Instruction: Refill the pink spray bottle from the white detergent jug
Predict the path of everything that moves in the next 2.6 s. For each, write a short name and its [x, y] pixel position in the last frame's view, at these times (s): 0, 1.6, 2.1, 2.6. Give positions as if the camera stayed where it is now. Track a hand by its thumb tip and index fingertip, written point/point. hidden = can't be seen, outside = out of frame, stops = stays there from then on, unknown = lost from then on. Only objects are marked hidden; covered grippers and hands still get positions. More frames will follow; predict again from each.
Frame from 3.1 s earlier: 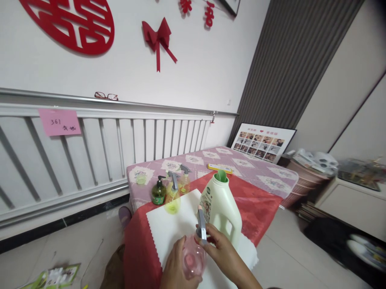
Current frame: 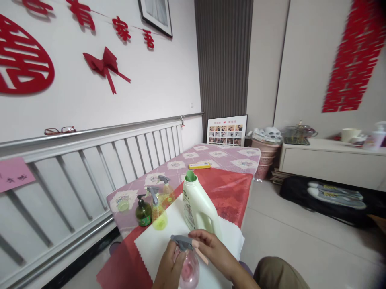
right hand: [192, 241]/[188, 238] [182, 252]/[182, 251] [182, 247]/[180, 252] [182, 252]/[179, 249]

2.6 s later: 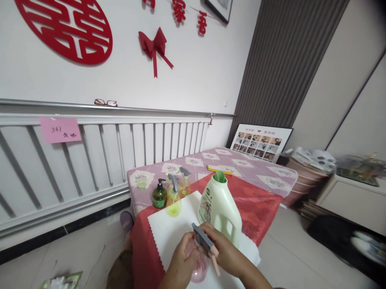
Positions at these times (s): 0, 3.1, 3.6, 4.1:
right hand: [201, 248]/[198, 244] [196, 246]/[199, 247] [199, 248]/[196, 245] [205, 246]/[204, 238]

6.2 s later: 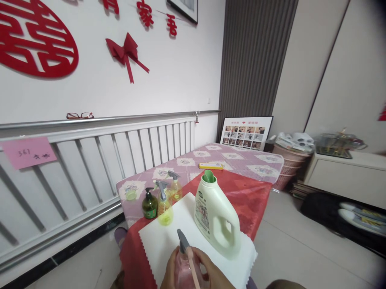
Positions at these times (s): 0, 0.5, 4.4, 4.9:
pink spray bottle: [187, 273] [182, 249] hidden [211, 185]
grey spray head with pink trigger: [185, 243] [193, 216] [212, 173] [212, 173]
white detergent jug: [215, 213] [215, 213] [213, 202] [202, 203]
right hand: outside/[188, 249] [183, 256]/[182, 226] [219, 211]/[217, 209] [208, 216]/[208, 212]

